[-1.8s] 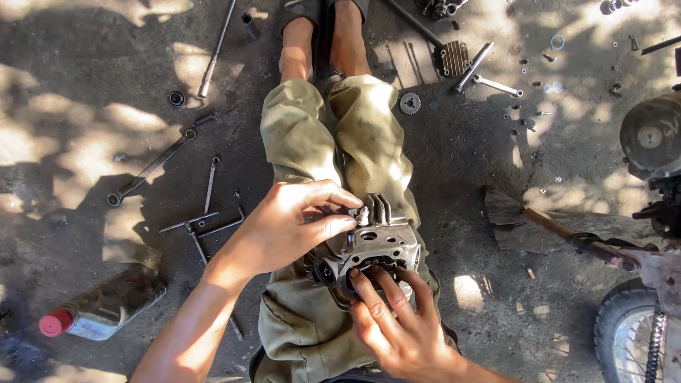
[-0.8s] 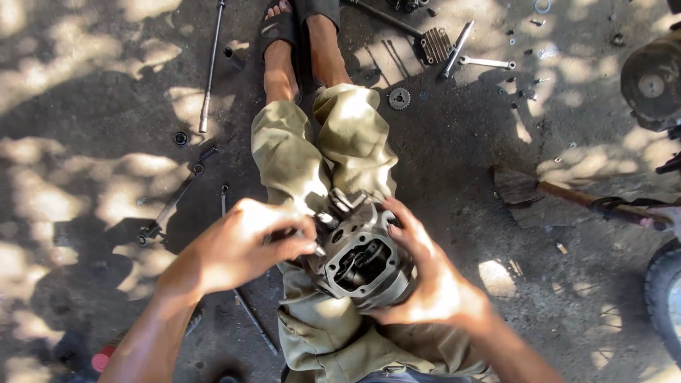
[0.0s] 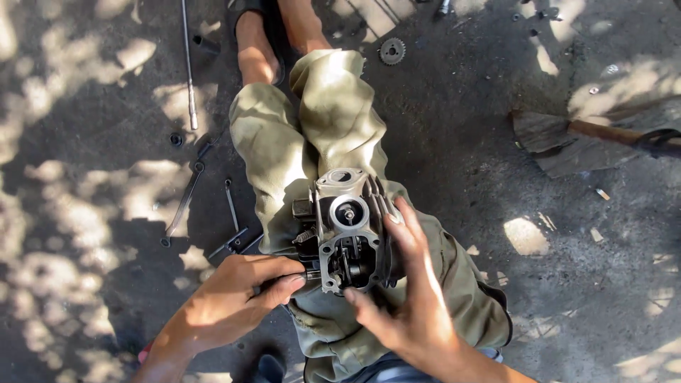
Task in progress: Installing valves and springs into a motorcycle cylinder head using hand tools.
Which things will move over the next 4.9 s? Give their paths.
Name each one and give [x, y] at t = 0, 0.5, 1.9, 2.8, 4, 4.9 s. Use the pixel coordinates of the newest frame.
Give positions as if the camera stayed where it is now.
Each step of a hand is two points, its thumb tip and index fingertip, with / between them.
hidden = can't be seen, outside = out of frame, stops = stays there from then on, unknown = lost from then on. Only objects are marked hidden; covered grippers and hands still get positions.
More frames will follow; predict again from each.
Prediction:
small steel rocker shaft: [304, 276] [314, 276] [315, 281] [310, 289] [315, 274] [312, 272]
left hand: [299, 282]/[307, 279] [305, 285]/[314, 272] [305, 287]/[307, 279] [308, 284]/[307, 311] [309, 281]/[312, 277] [308, 279]/[310, 282]
right hand: [352, 294]/[388, 219] [345, 284]/[383, 200] [346, 288]/[389, 215] [345, 285]/[380, 219] [355, 300]/[362, 266] [357, 299]/[361, 266]

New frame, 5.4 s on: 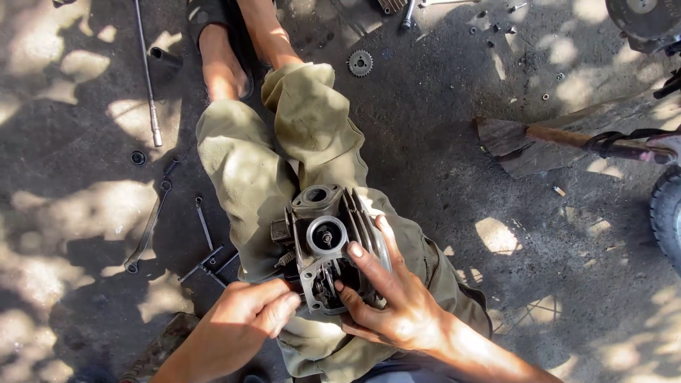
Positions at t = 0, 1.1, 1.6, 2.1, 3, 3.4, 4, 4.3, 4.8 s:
motorcycle cylinder head: [332, 252] hidden hidden hidden [363, 292] [363, 292] [369, 278] [370, 278] [376, 277]
black coil spring with long wire end: [170, 166] [170, 166] [199, 217] [243, 297] outside outside [371, 367] [367, 363] [374, 362]
left hand: [296, 298]/[273, 328] [289, 301]/[303, 268] [180, 176]/[172, 164] [247, 307]/[235, 280] outside/[343, 365] [364, 382]/[349, 376] [329, 323]/[327, 309] [330, 322]/[326, 314] [325, 323]/[333, 310]

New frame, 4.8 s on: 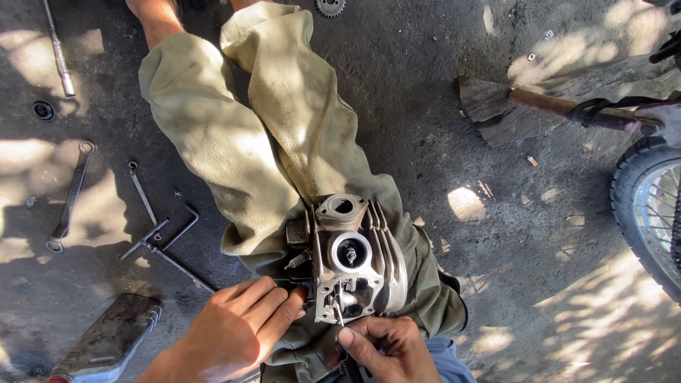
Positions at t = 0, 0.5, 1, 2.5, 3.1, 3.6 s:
motorcycle cylinder head: [351, 261] [349, 265] [365, 267] stops
black coil spring with long wire end: [348, 360] [349, 380] outside outside outside outside
left hand: [290, 313]/[299, 298] [303, 309]/[288, 313] [303, 309]/[313, 295] [307, 316]/[300, 301] [312, 320]/[303, 307] [314, 315]/[305, 309]
right hand: [337, 333]/[332, 358] [336, 337]/[331, 365] [362, 346]/[351, 370] outside [356, 367]/[329, 349] [355, 370]/[331, 344]

